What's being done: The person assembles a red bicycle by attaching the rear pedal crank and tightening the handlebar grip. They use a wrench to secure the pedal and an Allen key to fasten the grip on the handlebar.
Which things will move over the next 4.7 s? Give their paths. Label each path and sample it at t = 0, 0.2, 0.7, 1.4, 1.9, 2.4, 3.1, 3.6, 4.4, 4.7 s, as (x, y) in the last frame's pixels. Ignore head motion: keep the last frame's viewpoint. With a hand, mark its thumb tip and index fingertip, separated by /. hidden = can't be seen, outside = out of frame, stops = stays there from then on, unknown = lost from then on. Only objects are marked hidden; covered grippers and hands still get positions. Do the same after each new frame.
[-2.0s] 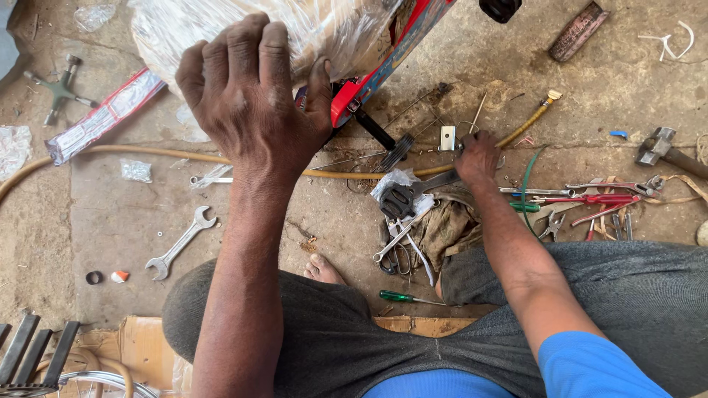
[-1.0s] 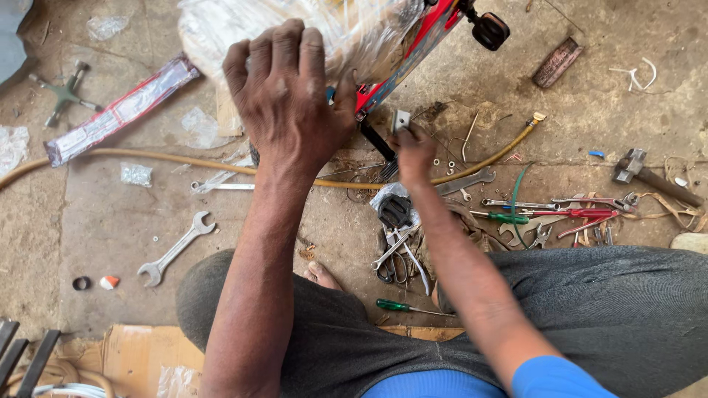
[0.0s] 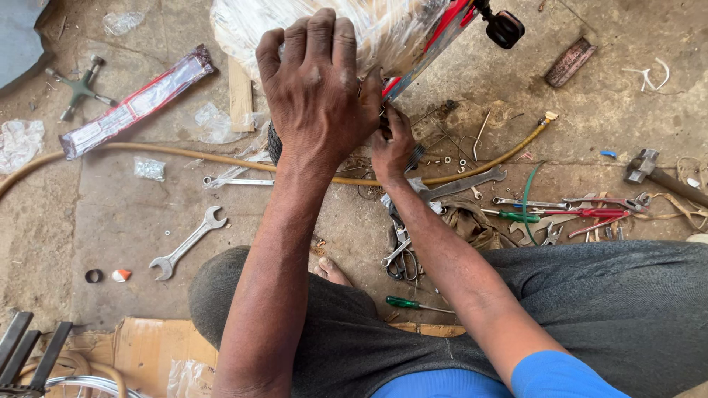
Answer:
red children's bicycle: (407, 53) (412, 50) (427, 45) (423, 45) (427, 34) (436, 23) (431, 21) (430, 24) stops
small steel nut: (462, 163) (462, 163) (462, 163) (466, 158) hidden hidden hidden hidden (391, 114) (392, 111)
left hand: (367, 76)/(341, 18) (371, 74)/(341, 18) (370, 76)/(345, 21) (355, 69)/(345, 23) (355, 65)/(346, 17) (362, 63)/(343, 24) (369, 52)/(360, 40) (370, 53)/(361, 39) stops
right hand: (371, 123)/(386, 102) (376, 124)/(387, 104) (379, 131)/(396, 111) (456, 169)/(465, 158) (448, 163)/(454, 159) (437, 154)/(446, 154) (390, 123)/(395, 118) (389, 118)/(389, 117) (411, 102)/(404, 101) (394, 116)/(396, 116)

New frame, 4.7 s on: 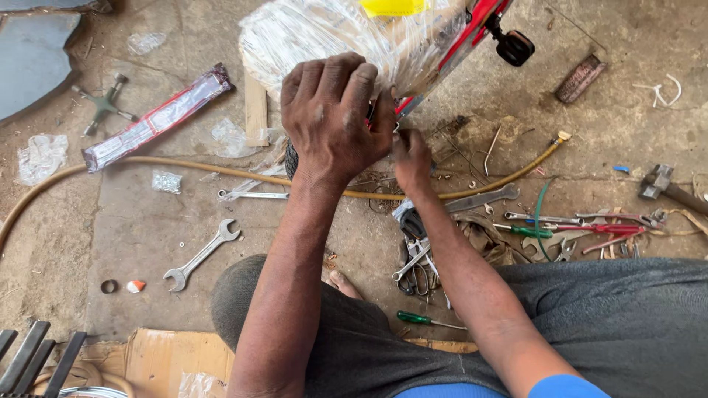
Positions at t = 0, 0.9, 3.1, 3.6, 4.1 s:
red children's bicycle: (434, 55) (436, 51) hidden (433, 71) (437, 63)
silver ring spanner: (414, 260) (414, 260) hidden (364, 185) (370, 170)
right hand: (398, 132)/(400, 131) (392, 130)/(399, 134) (385, 248)/(382, 242) (383, 149)/(379, 147) (345, 197)/(369, 176)

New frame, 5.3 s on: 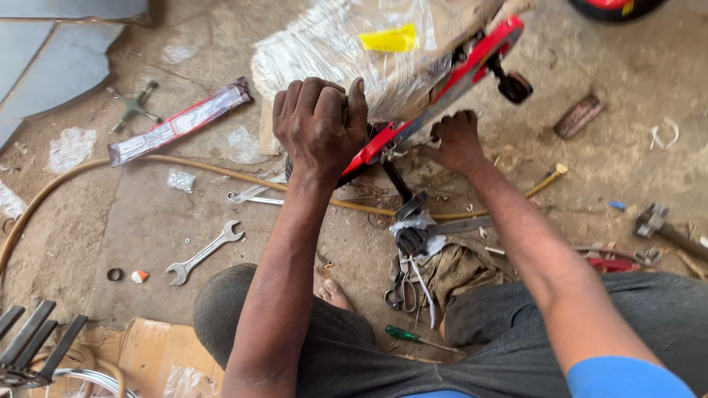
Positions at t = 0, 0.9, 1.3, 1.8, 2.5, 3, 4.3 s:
red children's bicycle: (454, 72) (443, 135) (446, 137) (461, 122) (471, 115) stops
silver ring spanner: (412, 148) (362, 188) (358, 192) (370, 190) (370, 183) (371, 185) (366, 187)
left hand: (359, 79)/(341, 108) (258, 76)/(249, 107) (246, 75)/(244, 105) (273, 85)/(271, 113) (284, 88)/(279, 99) (323, 184)/(304, 180) (351, 186)/(342, 192)
right hand: (417, 150)/(439, 137) (379, 192)/(373, 180) (362, 199)/(361, 185) (380, 190)/(386, 185) (383, 186)/(392, 179) (393, 187)/(394, 179) (384, 188)/(388, 179)

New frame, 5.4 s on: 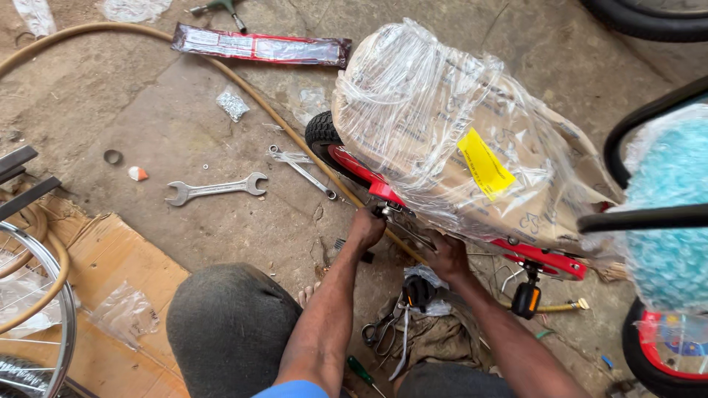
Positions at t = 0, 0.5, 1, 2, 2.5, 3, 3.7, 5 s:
silver ring spanner: (412, 233) (399, 249) (402, 246) (410, 241) (418, 246) (413, 254) (415, 265) (420, 250)
left hand: (383, 215)/(385, 207) (377, 216)/(377, 208) (378, 213)/(375, 208) (375, 220)/(370, 221) (380, 224)/(376, 223) (386, 224)/(381, 221) (373, 219)/(365, 211) (377, 219)/(368, 219)
right hand: (422, 245)/(422, 230) (401, 246)/(400, 234) (402, 249)/(410, 244) (425, 252)/(423, 237) (430, 253)/(426, 241) (413, 250)/(417, 237) (426, 253)/(421, 240) (417, 247)/(432, 238)

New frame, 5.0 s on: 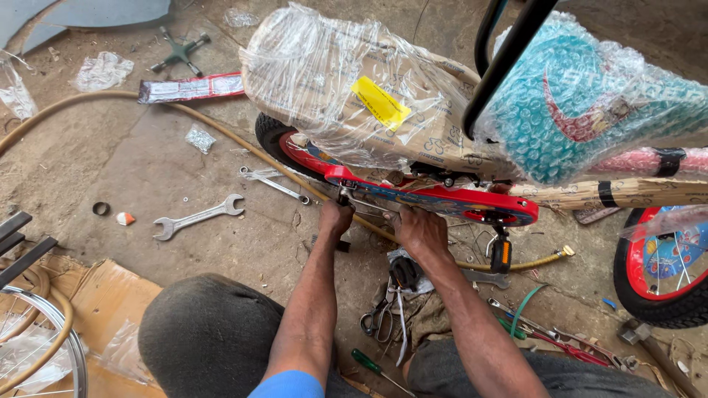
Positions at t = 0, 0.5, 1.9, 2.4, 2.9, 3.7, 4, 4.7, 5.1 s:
red children's bicycle: (498, 177) (493, 178) (528, 176) (530, 187) (556, 199) (560, 223) (553, 224) (543, 184) (545, 176)
silver ring spanner: (375, 207) (371, 213) (460, 225) (548, 278) (476, 267) stops
dark steel wrench: hidden hidden hidden hidden hidden hidden (538, 341) (621, 246) (658, 195)
left hand: (352, 206)/(345, 209) (347, 208)/(343, 209) (470, 216)/(458, 197) (535, 176)/(523, 162) (551, 168)/(537, 160) (558, 205)/(553, 186) (550, 209)/(547, 187) (579, 151)/(569, 130) (577, 150)/(547, 141)
right hand: (388, 218)/(402, 207) (393, 222)/(395, 214) (468, 240)/(467, 231) (567, 300)/(554, 279) (585, 289)/(590, 268) (506, 309)/(508, 309) (522, 347)/(520, 346) (628, 267)/(619, 267) (648, 193)/(659, 190)

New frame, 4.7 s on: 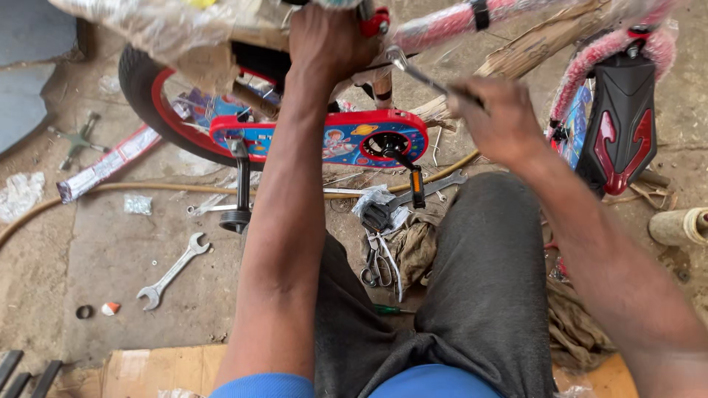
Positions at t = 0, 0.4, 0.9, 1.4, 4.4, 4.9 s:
red children's bicycle: (371, 77) (369, 71) (367, 80) (375, 80) (376, 106) (388, 57)
dark steel wrench: (440, 87) (448, 28) (431, 69) (435, 70) hidden hidden
left hand: (372, 33)/(355, 21) (373, 33)/(351, 41) (364, 66)/(355, 37) (372, 79)/(355, 56) outside unknown
right hand: (453, 100)/(455, 105) (437, 32)/(450, 24) (419, 69)/(439, 73) (423, 78)/(446, 73) outside outside

